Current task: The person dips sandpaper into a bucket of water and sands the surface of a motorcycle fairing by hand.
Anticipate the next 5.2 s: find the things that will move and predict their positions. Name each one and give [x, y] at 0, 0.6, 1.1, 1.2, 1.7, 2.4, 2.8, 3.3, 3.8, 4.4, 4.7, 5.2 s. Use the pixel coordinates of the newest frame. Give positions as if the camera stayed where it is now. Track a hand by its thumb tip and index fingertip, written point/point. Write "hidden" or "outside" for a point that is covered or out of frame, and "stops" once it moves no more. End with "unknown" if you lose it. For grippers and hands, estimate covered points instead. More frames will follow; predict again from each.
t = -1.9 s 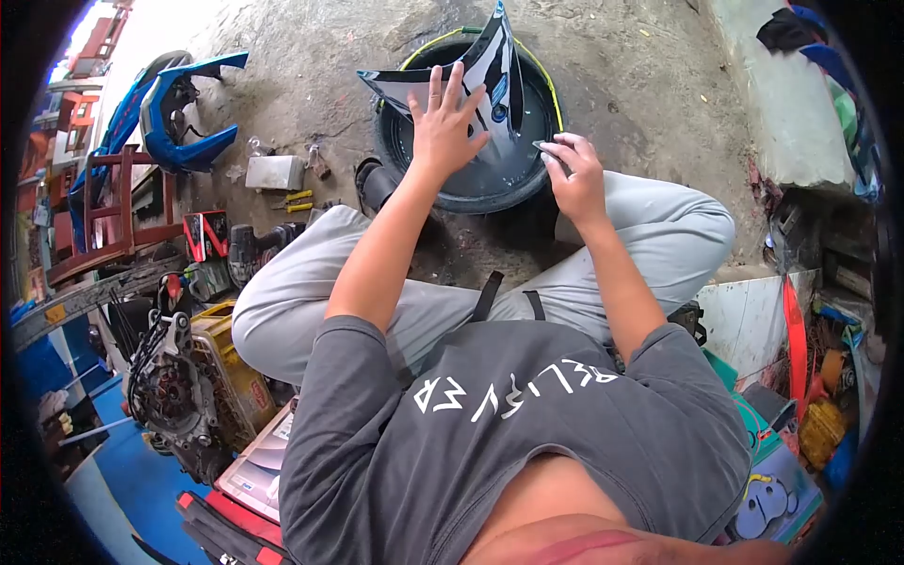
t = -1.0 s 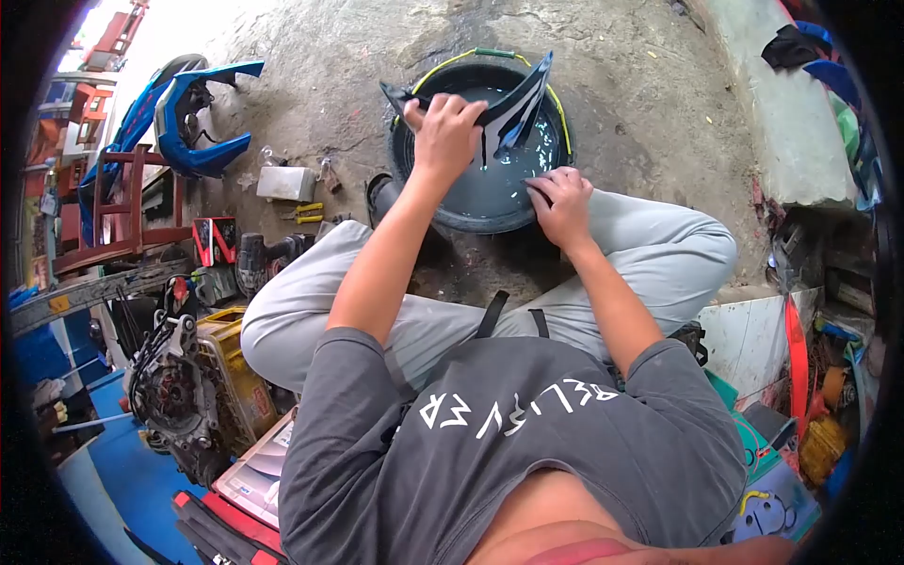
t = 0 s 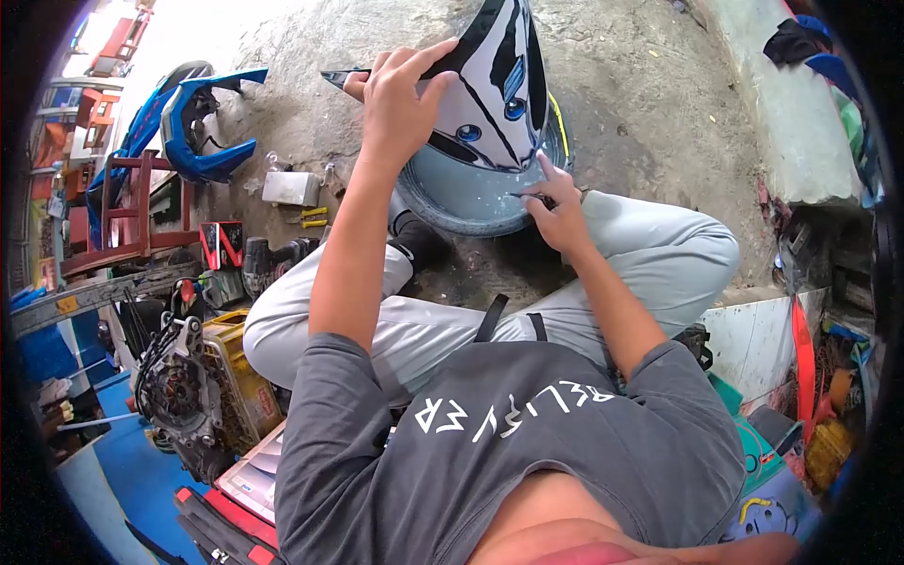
white and black motorcycle fairing: [475, 99] [480, 124] [482, 137] [484, 142] [483, 143] [480, 146] [477, 141] stops
small piece of sandpaper: [520, 195] [513, 213] [515, 220] [529, 200] [505, 198] [509, 198] [522, 189] [528, 186] [519, 187] [506, 193] [500, 195] [516, 196]
left hand: [448, 77]/[449, 41] [457, 85]/[461, 62] [469, 105]/[461, 67] [480, 116]/[469, 72] [504, 147]/[492, 104] [502, 160]/[471, 119] [500, 158]/[469, 118] [500, 159]/[469, 118] [500, 159]/[470, 118] [498, 159]/[469, 119] [494, 154]/[469, 118] [482, 148]/[468, 118]
right hand: [529, 201]/[526, 188] [518, 220]/[515, 213] [523, 221]/[523, 213] [535, 211]/[534, 200] [515, 211]/[508, 196] [518, 209]/[513, 198] [525, 206]/[519, 194] [526, 209]/[519, 195] [520, 202]/[515, 190] [514, 205]/[509, 195] [508, 205]/[504, 195] [518, 208]/[515, 199]

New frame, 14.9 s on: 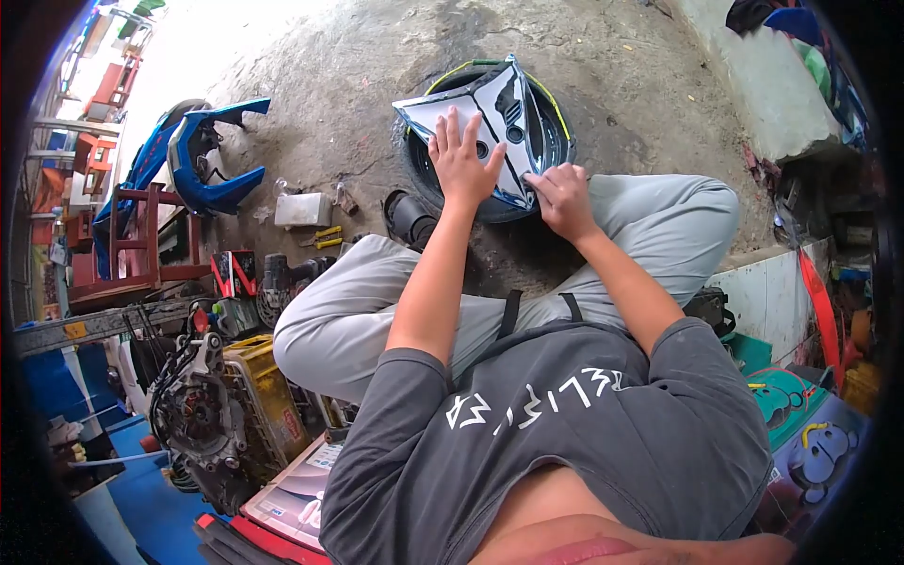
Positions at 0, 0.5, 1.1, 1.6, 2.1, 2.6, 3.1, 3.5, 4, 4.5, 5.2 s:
small piece of sandpaper: [525, 177] [524, 182] [533, 170] [531, 172] [533, 168] [528, 170] [525, 174] [526, 172] [532, 167] [538, 163] [527, 177]

